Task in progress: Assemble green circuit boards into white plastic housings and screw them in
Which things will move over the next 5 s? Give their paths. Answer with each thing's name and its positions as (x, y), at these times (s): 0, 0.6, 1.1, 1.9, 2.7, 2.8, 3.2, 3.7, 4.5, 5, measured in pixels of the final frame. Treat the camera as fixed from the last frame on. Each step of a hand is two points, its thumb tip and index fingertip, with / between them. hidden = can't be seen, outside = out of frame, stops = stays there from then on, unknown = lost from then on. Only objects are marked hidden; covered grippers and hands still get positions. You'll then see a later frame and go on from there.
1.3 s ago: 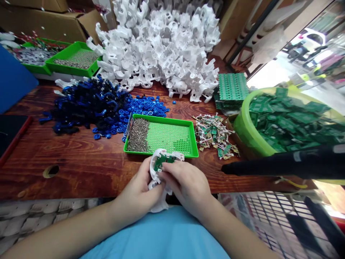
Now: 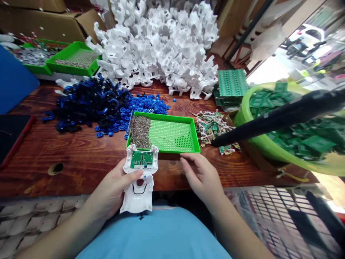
white plastic housing: (140, 177) (84, 194) (51, 195) (130, 191) (137, 184) (138, 182) (138, 178) stops
green rectangular circuit board: (142, 159) (82, 175) (47, 179) (136, 171) (137, 165) (136, 163) (136, 161) stops
small blue plastic button: hidden hidden hidden (131, 202) (135, 197) (137, 191) (140, 186) (139, 185) (138, 184) (136, 182)
left hand: (147, 170)/(145, 156) (90, 188)/(86, 174) (60, 195)/(55, 179) (124, 211)/(140, 170) (133, 209)/(139, 164) (136, 206)/(138, 164) (145, 196)/(136, 163) (144, 186)/(141, 161) stops
right hand: (182, 161)/(179, 155) (91, 143)/(94, 140) (96, 155)/(99, 151) (138, 211)/(138, 209) (141, 201)/(139, 196) (143, 194)/(141, 191) (146, 191)/(143, 183) (146, 187)/(143, 183) (145, 187)/(142, 184) (141, 192)/(139, 188)

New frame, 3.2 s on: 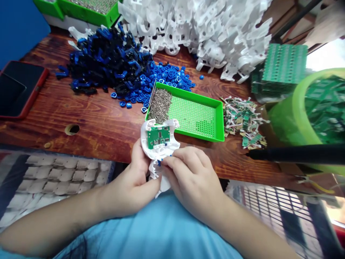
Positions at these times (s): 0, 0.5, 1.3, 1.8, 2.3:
white plastic housing: (159, 154) (160, 153) (158, 153) (157, 153) (168, 157)
green rectangular circuit board: (158, 136) (160, 136) (159, 137) (159, 136) (168, 139)
left hand: (166, 174)/(158, 138) (165, 164)/(163, 137) (169, 164)/(165, 139) (166, 164)/(164, 137) (169, 164)/(171, 141)
right hand: (166, 169)/(163, 161) (166, 165)/(163, 161) (168, 165)/(162, 161) (163, 169)/(159, 164) (171, 165)/(179, 144)

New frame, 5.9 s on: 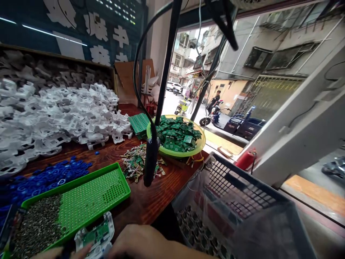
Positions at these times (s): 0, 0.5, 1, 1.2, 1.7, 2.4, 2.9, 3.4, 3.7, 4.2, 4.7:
small green circuit board with wires: hidden hidden outside outside outside (86, 240) (73, 246) outside outside outside outside

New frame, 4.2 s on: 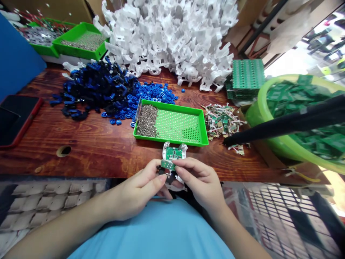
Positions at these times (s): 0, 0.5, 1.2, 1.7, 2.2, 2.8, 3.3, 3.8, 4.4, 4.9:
small green circuit board with wires: (168, 165) (169, 166) (172, 170) (175, 171) (174, 172) (173, 169) (171, 168) (171, 167) (169, 177) (180, 171)
dark blue plastic insert: (167, 175) (168, 176) (169, 175) (171, 176) (170, 176) (170, 175) (169, 174) (169, 173) (169, 185) (180, 178)
left hand: (167, 174)/(174, 171) (167, 175)/(175, 175) (169, 174)/(178, 167) (170, 175)/(180, 166) (172, 175)/(181, 171) (170, 173)/(181, 168) (170, 170)/(176, 168) (168, 171)/(171, 168) (164, 188)/(175, 162) (159, 182)/(160, 168)
right hand: (178, 169)/(174, 163) (180, 171)/(174, 163) (184, 176)/(176, 168) (186, 176)/(181, 170) (186, 177)/(178, 172) (185, 176)/(177, 170) (184, 176)/(175, 170) (178, 182)/(175, 167) (176, 191)/(175, 176) (187, 185)/(185, 170)

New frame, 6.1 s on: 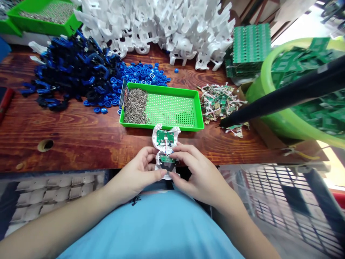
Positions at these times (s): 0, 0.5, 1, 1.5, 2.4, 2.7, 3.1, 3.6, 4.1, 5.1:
white plastic housing: (166, 150) (159, 150) (160, 148) (166, 151) (155, 147) (154, 155) (158, 155) (155, 154) stops
green rectangular circuit board: (165, 137) (161, 138) (161, 135) (166, 138) (156, 133) (154, 141) (158, 142) (154, 142) stops
small green circuit board with wires: (168, 159) (156, 156) (159, 159) (162, 162) (154, 154) (152, 162) (157, 161) (154, 160) stops
dark blue plastic insert: (168, 165) (157, 163) (159, 163) (162, 165) (155, 161) (153, 168) (159, 167) (157, 166) stops
black electric screwdriver: (286, 99) (286, 99) (286, 99) (286, 99) (286, 99) (288, 126) (274, 98) (236, 42) (241, 50) (222, 96)
left hand: (168, 168)/(164, 153) (163, 161)/(159, 148) (159, 161)/(154, 148) (157, 167)/(162, 152) (156, 155)/(157, 144) (155, 162)/(157, 153) (162, 162)/(160, 149) stops
right hand: (175, 172)/(170, 157) (168, 164)/(160, 156) (172, 163)/(171, 152) (168, 165)/(165, 156) (191, 160)/(186, 150) (287, 117)/(306, 100) (276, 79)/(260, 79) (201, 57)/(204, 63) (206, 54)/(206, 62) (192, 95)/(188, 94)

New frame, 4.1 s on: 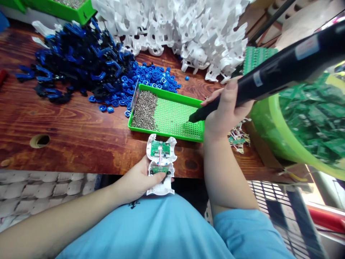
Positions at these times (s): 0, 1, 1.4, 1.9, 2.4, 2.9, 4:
black electric screwdriver: (270, 77) (258, 126) (256, 122) (277, 127) (263, 75) (258, 75) (257, 182)
right hand: (236, 75)/(232, 81) (232, 122)/(222, 117) (212, 124)/(209, 121) (278, 115)/(263, 105) (223, 82)/(222, 86) (219, 85)/(220, 89) (246, 188)/(230, 161)

